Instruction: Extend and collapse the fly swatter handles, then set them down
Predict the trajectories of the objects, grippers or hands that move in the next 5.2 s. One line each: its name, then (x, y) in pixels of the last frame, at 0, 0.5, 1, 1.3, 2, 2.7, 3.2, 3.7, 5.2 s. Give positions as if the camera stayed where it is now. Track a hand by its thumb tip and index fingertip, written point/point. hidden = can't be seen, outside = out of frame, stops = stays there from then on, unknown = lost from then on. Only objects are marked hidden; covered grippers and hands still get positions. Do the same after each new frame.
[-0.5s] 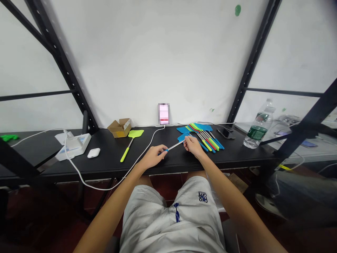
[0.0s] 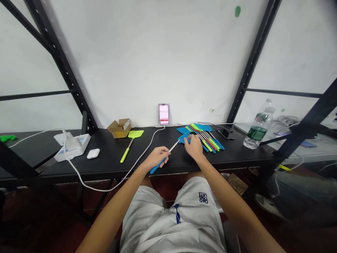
blue fly swatter head: (184, 138) (184, 139) (186, 137) (191, 139) (191, 139) (187, 139) (184, 133) (189, 134) (200, 132)
right hand: (185, 138)/(187, 139) (181, 139)/(189, 136) (193, 130)/(192, 133) (201, 131)/(198, 136) (200, 132)/(197, 136) (191, 135)/(191, 134) (191, 134)/(195, 131) (178, 137)/(180, 145) (190, 132)/(195, 141)

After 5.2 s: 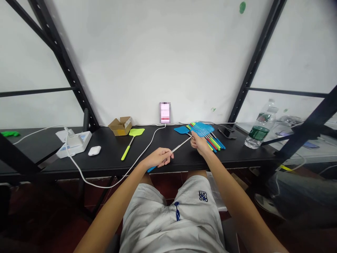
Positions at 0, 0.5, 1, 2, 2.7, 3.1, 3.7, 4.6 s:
metal swatter handle with blue grip: (170, 153) (172, 152) (172, 153) (170, 154) (168, 153) (143, 143) (130, 145) (136, 143)
blue fly swatter head: (202, 130) (205, 129) (204, 130) (197, 131) (193, 132) (160, 118) (139, 126) (143, 131)
left hand: (173, 154)/(173, 159) (174, 155)/(174, 158) (173, 155)/(175, 158) (173, 155)/(173, 157) (174, 153)/(173, 156) (150, 140)/(146, 144) (132, 142)/(132, 146) (137, 145)/(128, 142)
right hand: (191, 131)/(196, 139) (196, 129)/(200, 138) (194, 130)/(197, 139) (189, 134)/(189, 139) (184, 135)/(183, 140) (193, 136)/(195, 135) (192, 142)/(195, 140) (197, 143)/(198, 142)

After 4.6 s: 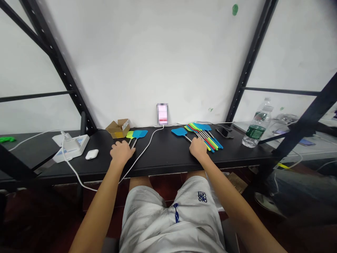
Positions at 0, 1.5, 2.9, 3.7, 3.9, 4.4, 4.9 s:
telescopic metal swatter rod: (189, 139) (181, 131) (180, 143) (175, 145) (173, 146) (158, 156) (151, 167)
blue fly swatter head: (179, 131) (170, 107) (198, 119) (188, 124) (190, 129) (176, 137) (173, 135)
blue swatter handle grip: hidden (186, 153) (157, 148) (154, 147) stops
left hand: (134, 148)/(124, 145) (144, 141)/(139, 140) (156, 152)/(152, 150) (173, 153)/(171, 161) (171, 153)/(170, 159) (167, 150)/(165, 157) (168, 149)/(166, 155)
right hand: (193, 143)/(195, 143) (182, 133)/(181, 138) (180, 135)/(181, 141) (181, 131)/(177, 138) (185, 130)/(181, 136) (170, 141)/(170, 150) (170, 139)/(170, 148)

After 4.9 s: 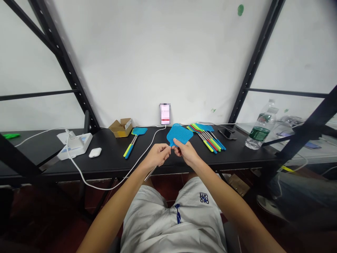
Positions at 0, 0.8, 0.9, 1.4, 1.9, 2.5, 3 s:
telescopic metal swatter rod: (155, 167) (154, 161) (154, 160) (151, 158) (156, 161) stops
blue fly swatter head: (179, 135) (187, 137) (187, 138) (183, 140) (182, 140) (178, 141) (177, 143)
left hand: (172, 149)/(170, 155) (166, 147)/(164, 151) (165, 147)/(162, 151) (159, 142)/(157, 147) (165, 145)/(164, 151) (167, 148)/(165, 154) (168, 149)/(166, 155)
right hand: (174, 139)/(174, 148) (182, 140)/(185, 145) (181, 143)/(185, 147) (185, 142)/(189, 146) (186, 143)/(189, 145) (184, 143)/(188, 147) (185, 143)/(188, 143)

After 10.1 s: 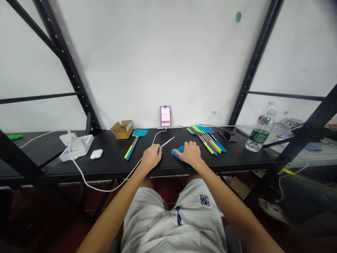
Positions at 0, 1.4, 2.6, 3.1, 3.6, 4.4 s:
telescopic metal swatter rod: (166, 143) (173, 149) stops
blue fly swatter head: (179, 152) (192, 131) hidden (190, 131) (193, 134) (191, 134)
left hand: (161, 149)/(161, 150) (172, 154)/(172, 158) stops
right hand: (175, 150)/(185, 147) (196, 133)/(197, 135) unknown

